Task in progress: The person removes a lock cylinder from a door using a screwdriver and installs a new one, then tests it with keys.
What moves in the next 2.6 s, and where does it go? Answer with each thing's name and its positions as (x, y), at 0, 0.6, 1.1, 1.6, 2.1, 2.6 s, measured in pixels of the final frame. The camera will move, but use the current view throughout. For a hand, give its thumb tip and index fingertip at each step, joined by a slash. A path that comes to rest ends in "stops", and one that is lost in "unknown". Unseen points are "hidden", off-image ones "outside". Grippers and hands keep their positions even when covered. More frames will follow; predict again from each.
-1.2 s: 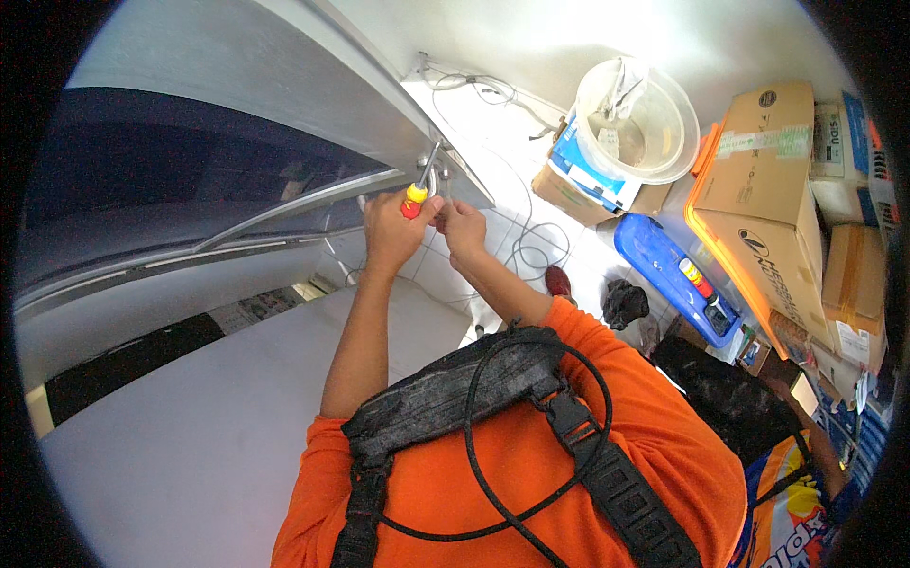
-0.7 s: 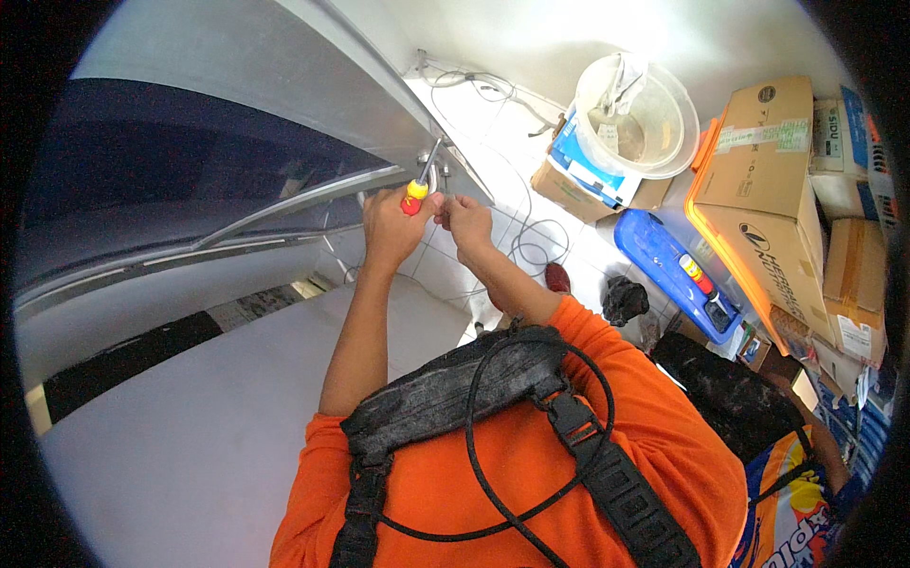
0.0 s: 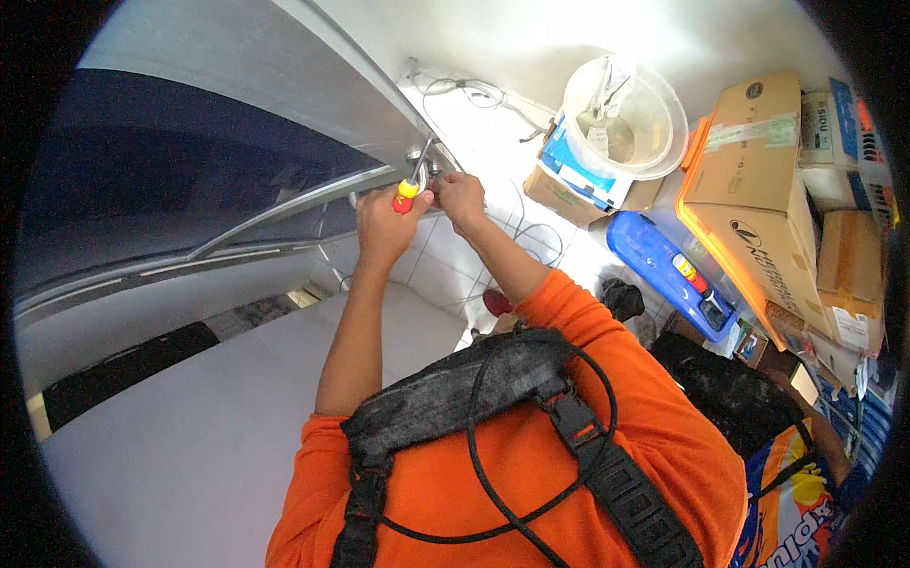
red and yellow screwdriver: (408, 189) (484, 296) hidden hidden hidden hidden
aluminium door with dark panels: (220, 149) (251, 201) (253, 277) (220, 322) stops
bunch of silver keys: (437, 176) (479, 258) (479, 258) hidden hidden hidden
left hand: (429, 197)/(409, 198) (491, 299)/(484, 282) (525, 283)/(518, 259) (505, 210)/(490, 210) unknown
right hand: (432, 182)/(431, 189) (566, 292)/(562, 283) (592, 276)/(586, 276) (642, 268)/(643, 273) (600, 183)/(604, 189) (508, 120)/(515, 125)

